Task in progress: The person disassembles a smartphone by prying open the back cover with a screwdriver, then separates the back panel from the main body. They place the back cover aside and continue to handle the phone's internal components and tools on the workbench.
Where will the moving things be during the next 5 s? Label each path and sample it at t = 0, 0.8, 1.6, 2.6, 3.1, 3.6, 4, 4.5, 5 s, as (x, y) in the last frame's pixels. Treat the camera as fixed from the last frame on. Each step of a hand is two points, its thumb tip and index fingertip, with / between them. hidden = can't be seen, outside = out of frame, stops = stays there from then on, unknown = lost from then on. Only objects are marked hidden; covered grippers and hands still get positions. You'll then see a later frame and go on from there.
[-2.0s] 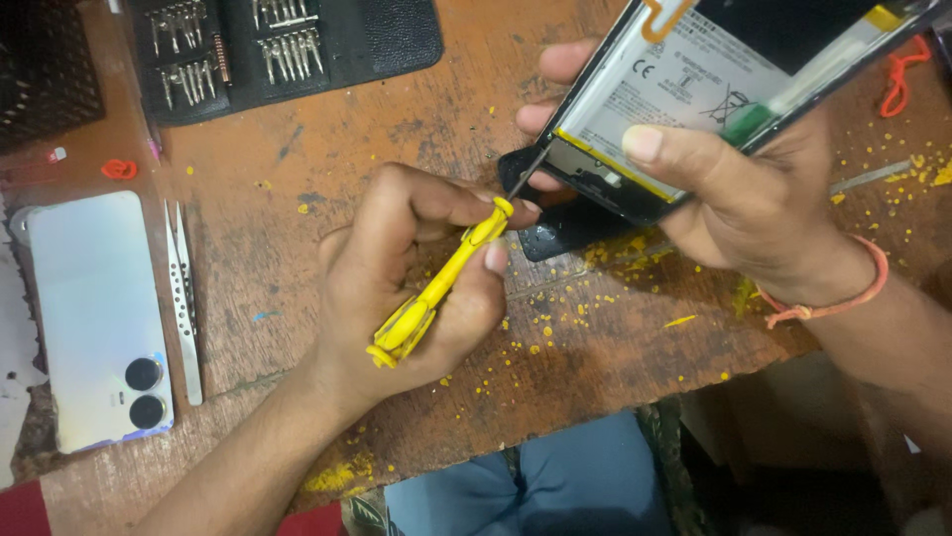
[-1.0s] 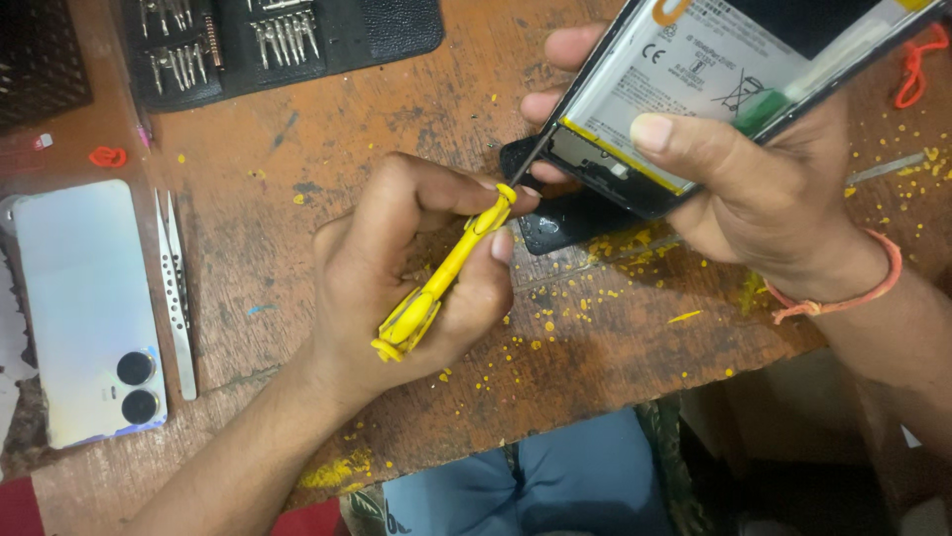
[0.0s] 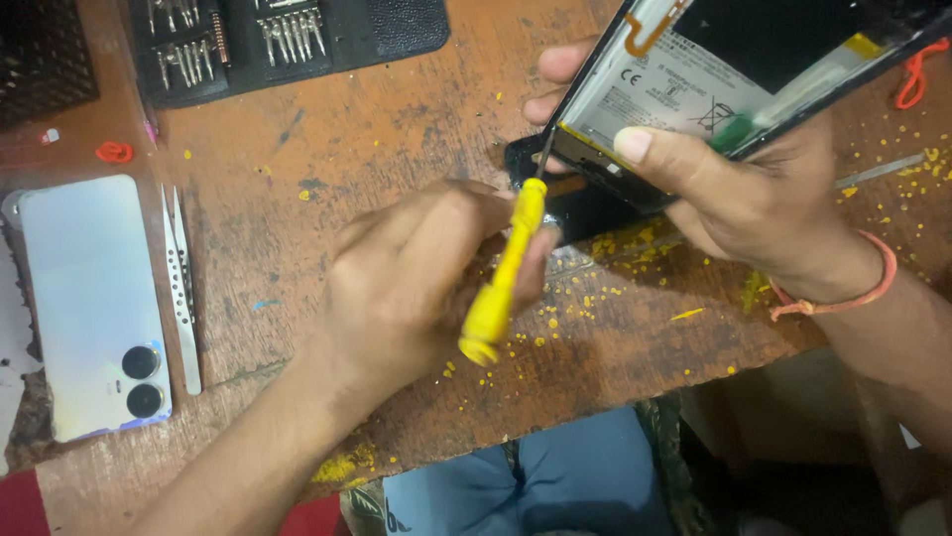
yellow screwdriver: (515, 253) (482, 235) (493, 231) (477, 251) (468, 254) (476, 255) stops
opened smartphone with exposed battery: (732, 67) (755, 65) (745, 86) (722, 50) (711, 56) (715, 57) (721, 62) (726, 63) (726, 69)
left hand: (532, 239)/(499, 220) (559, 243)/(512, 185) (557, 223)/(519, 186) (552, 244)/(503, 201) (547, 249)/(497, 202) (552, 244)/(508, 200) (555, 248)/(507, 210) (557, 245)/(509, 207) (555, 255)/(506, 210)
right hand: (630, 133)/(621, 28) (626, 147)/(602, 57) (614, 155)/(584, 84) (676, 101)/outside (666, 101)/(626, 2) (668, 107)/outside (673, 111)/(638, 2) stops

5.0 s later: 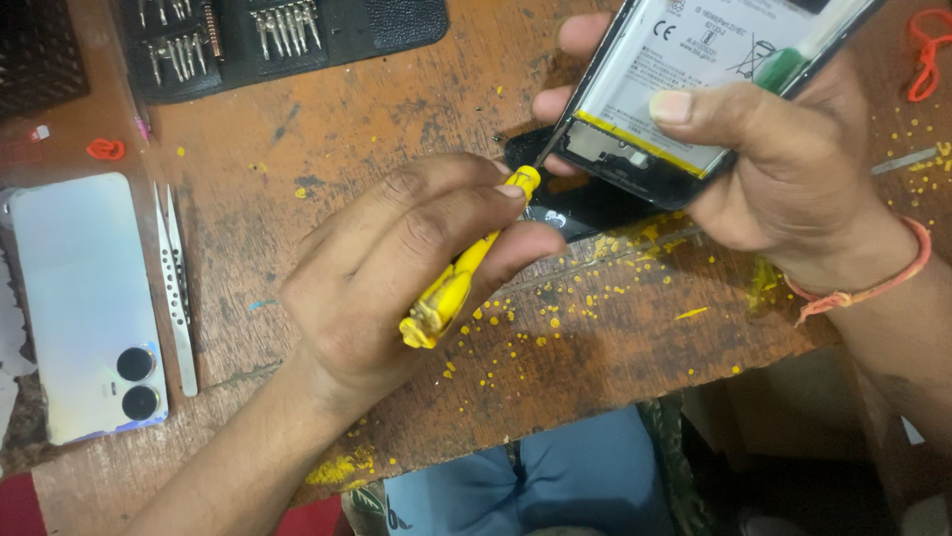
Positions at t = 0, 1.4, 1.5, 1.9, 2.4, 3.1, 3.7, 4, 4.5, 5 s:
yellow screwdriver: (479, 250) (425, 129) (418, 110) (462, 171) (340, 145) (437, 251) (442, 249) (442, 265) (391, 271) (372, 250)
opened smartphone with exposed battery: (721, 57) (770, 41) (766, 35) (609, 130) (529, 102) (471, 324) (477, 317) (478, 304) (441, 322) (451, 307)
black phone back cover: (599, 203) (599, 203) (599, 203) (599, 203) (599, 203) (599, 203) (615, 134) (603, 137) (615, 150) (601, 192)
left hand: (553, 247)/(502, 199) (497, 164)/(480, 100) (510, 190)/(472, 80) (540, 221)/(525, 130) (436, 110)/(450, 103) (452, 321)/(470, 251) (440, 318)/(464, 260) (510, 408)/(459, 254) (456, 401)/(414, 257) (454, 381)/(412, 241)
right hand: (673, 101)/outside (733, 76)/outside (730, 95)/(646, 4) (679, 276)/(565, 160) (864, 218)/(648, 85) (716, 238)/(673, 80) (636, 210)/(593, 106) (631, 208)/(587, 105) (631, 203)/(587, 102) (520, 138)/(518, 111)

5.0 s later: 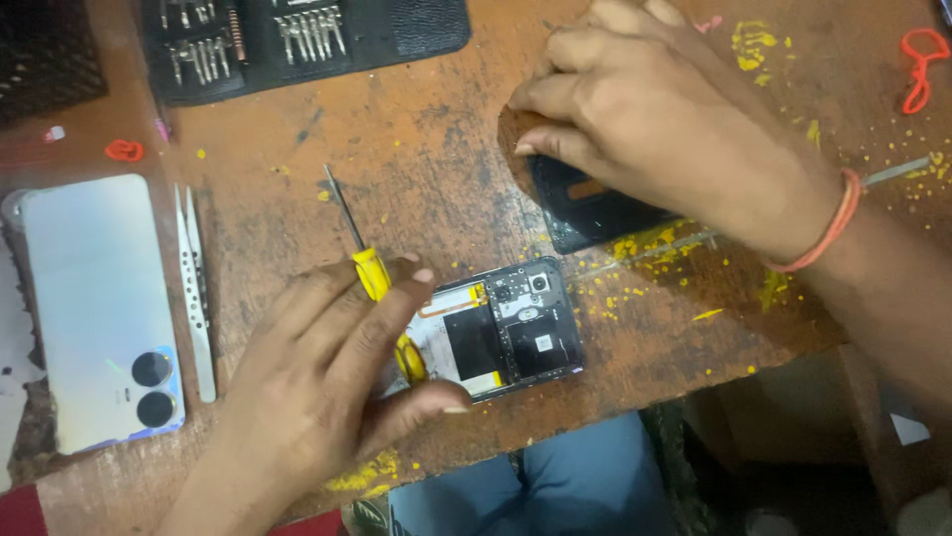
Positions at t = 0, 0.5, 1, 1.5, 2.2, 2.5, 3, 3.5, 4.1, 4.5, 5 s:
yellow screwdriver: (378, 283) (383, 278) (396, 284) (398, 291) (405, 287) (414, 290) (418, 289) (421, 292) (416, 145) (494, 133) (504, 130)
opened smartphone with exposed battery: (461, 339) (467, 341) (471, 339) (462, 328) (472, 340) (468, 342) (471, 340) (471, 342) (457, 375) stops
black phone back cover: (613, 205) (613, 205) (613, 205) (613, 205) (613, 205) (613, 205) (613, 205) (613, 205) (613, 205) (619, 189) (625, 186)
left hand: (465, 411)/(419, 274) (466, 383)/(423, 270) (467, 379)/(430, 285) (464, 382)/(429, 291) (478, 399)/(433, 298) (470, 413)/(447, 292) (471, 403)/(451, 291) (470, 405)/(452, 293) (471, 309)/(447, 144) (511, 273)/(531, 126) (520, 261)/(540, 126)
right hand: (528, 152)/(526, 122) (528, 130)/(543, 112) (535, 122)/(528, 107) (652, 183)/(663, 168) (523, 157)/(537, 137) (524, 154)/(539, 136) (534, 154)/(549, 134) (571, 120)/(592, 105) (704, 198)/(698, 175) (723, 278)/(707, 107) (729, 245)/(725, 99)

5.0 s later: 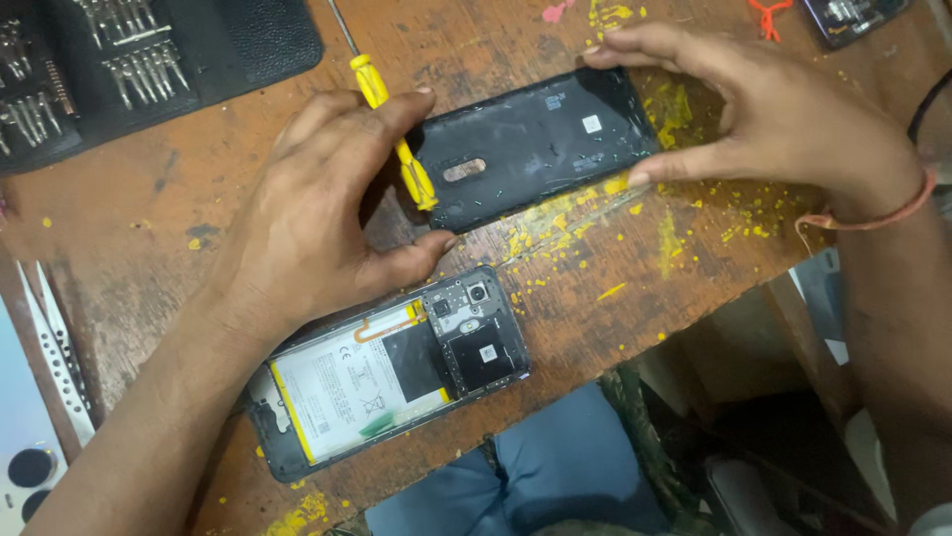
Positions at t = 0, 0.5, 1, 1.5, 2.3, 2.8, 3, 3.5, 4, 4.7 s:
yellow screwdriver: (382, 109) (377, 95) (392, 99) (391, 99) (397, 101) (399, 106) (400, 103) (403, 103) (401, 110) (411, 101)
black phone back cover: (533, 149) (533, 116) (535, 120) (544, 115) (557, 108) (550, 122) (555, 122) (555, 125) (558, 140) (566, 158)
left hand: (433, 243)/(418, 99) (442, 223)/(415, 81) (449, 224)/(429, 78) (449, 224)/(431, 87) (449, 231)/(432, 89) (453, 231)/(438, 92) (450, 234)/(438, 94) (450, 234)/(442, 94) (443, 238)/(446, 95) (449, 242)/(449, 83)
right hand: (639, 191)/(606, 43) (660, 213)/(659, 186) (711, 218)/(656, 184) (695, 214)/(650, 186) (687, 117)/(683, 81) (627, 200)/(633, 114) (635, 202)/(667, 111) (623, 213)/(652, 131) (617, 223)/(656, 80) (628, 230)/(624, 63)

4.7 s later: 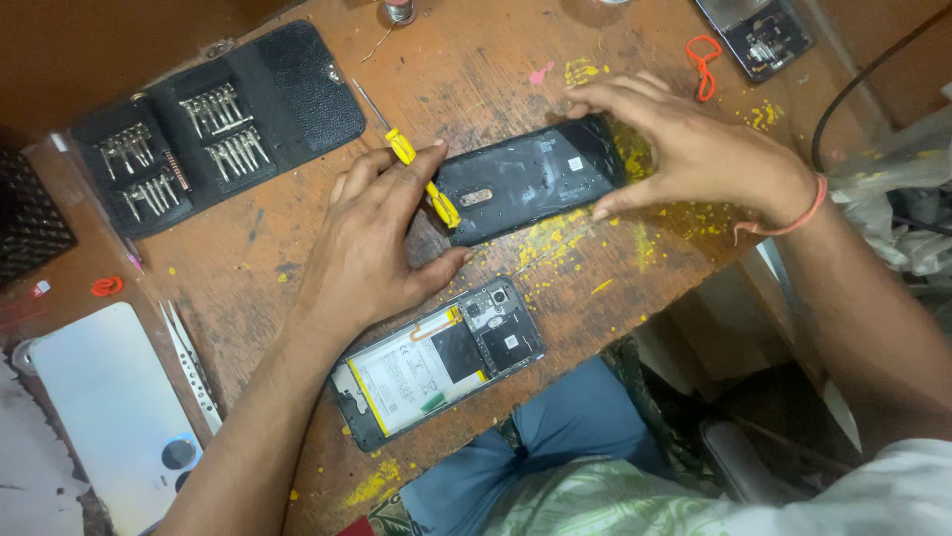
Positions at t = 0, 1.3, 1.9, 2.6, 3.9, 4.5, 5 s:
yellow screwdriver: (411, 161) (406, 157) (408, 160) (407, 159) (317, 211) (345, 256) (334, 319)
opened smartphone with exposed battery: (436, 363) (436, 363) (436, 363) (436, 363) (436, 363) (436, 363) (420, 315)
black phone back cover: (528, 179) (662, 94) (689, 77) (694, 70) (579, 105) stops
left hand: (458, 259)/(435, 143) (458, 255)/(434, 144) (459, 252)/(436, 148) (459, 248)/(433, 146) (352, 189)/(340, 182) (423, 375)/(349, 293) (427, 369)/(367, 325)
right hand: (600, 225)/(565, 101) (673, 173)/(721, 91) (689, 156)/(748, 88) (684, 146)/(761, 73) (395, 148)/(399, 77) (374, 132)/(380, 123) (369, 106)/(374, 110)

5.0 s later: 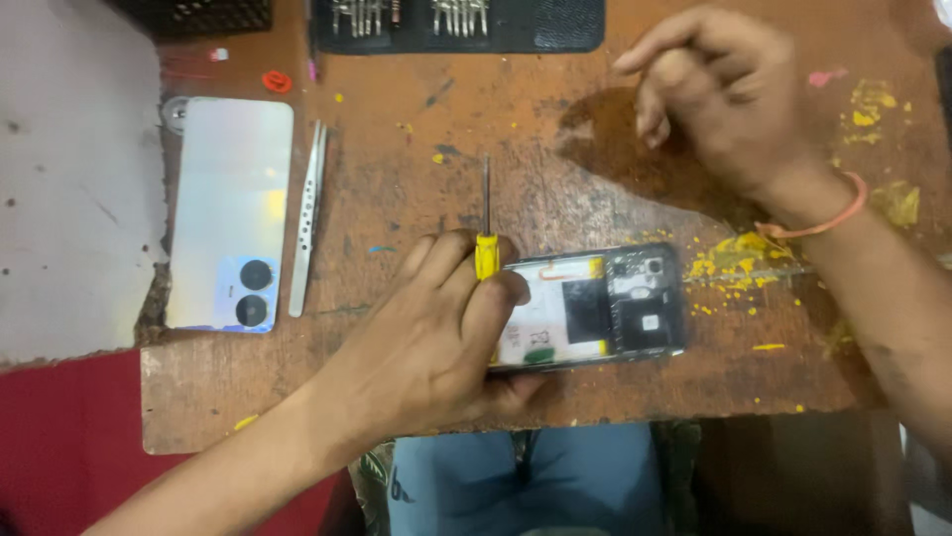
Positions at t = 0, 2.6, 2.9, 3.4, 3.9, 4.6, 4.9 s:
yellow screwdriver: (486, 265) (429, 145) stops
opened smartphone with exposed battery: (558, 310) (608, 246) (597, 260) (593, 290) stops
left hand: (537, 372)/(514, 291) outside outside (304, 34)/(318, 11) (289, 53)/(312, 28) (262, 41)/outside (265, 38)/outside
right hand: (657, 57)/(639, 68) (647, 202)/(681, 221) (640, 223)/(672, 233) outside outside outside outside

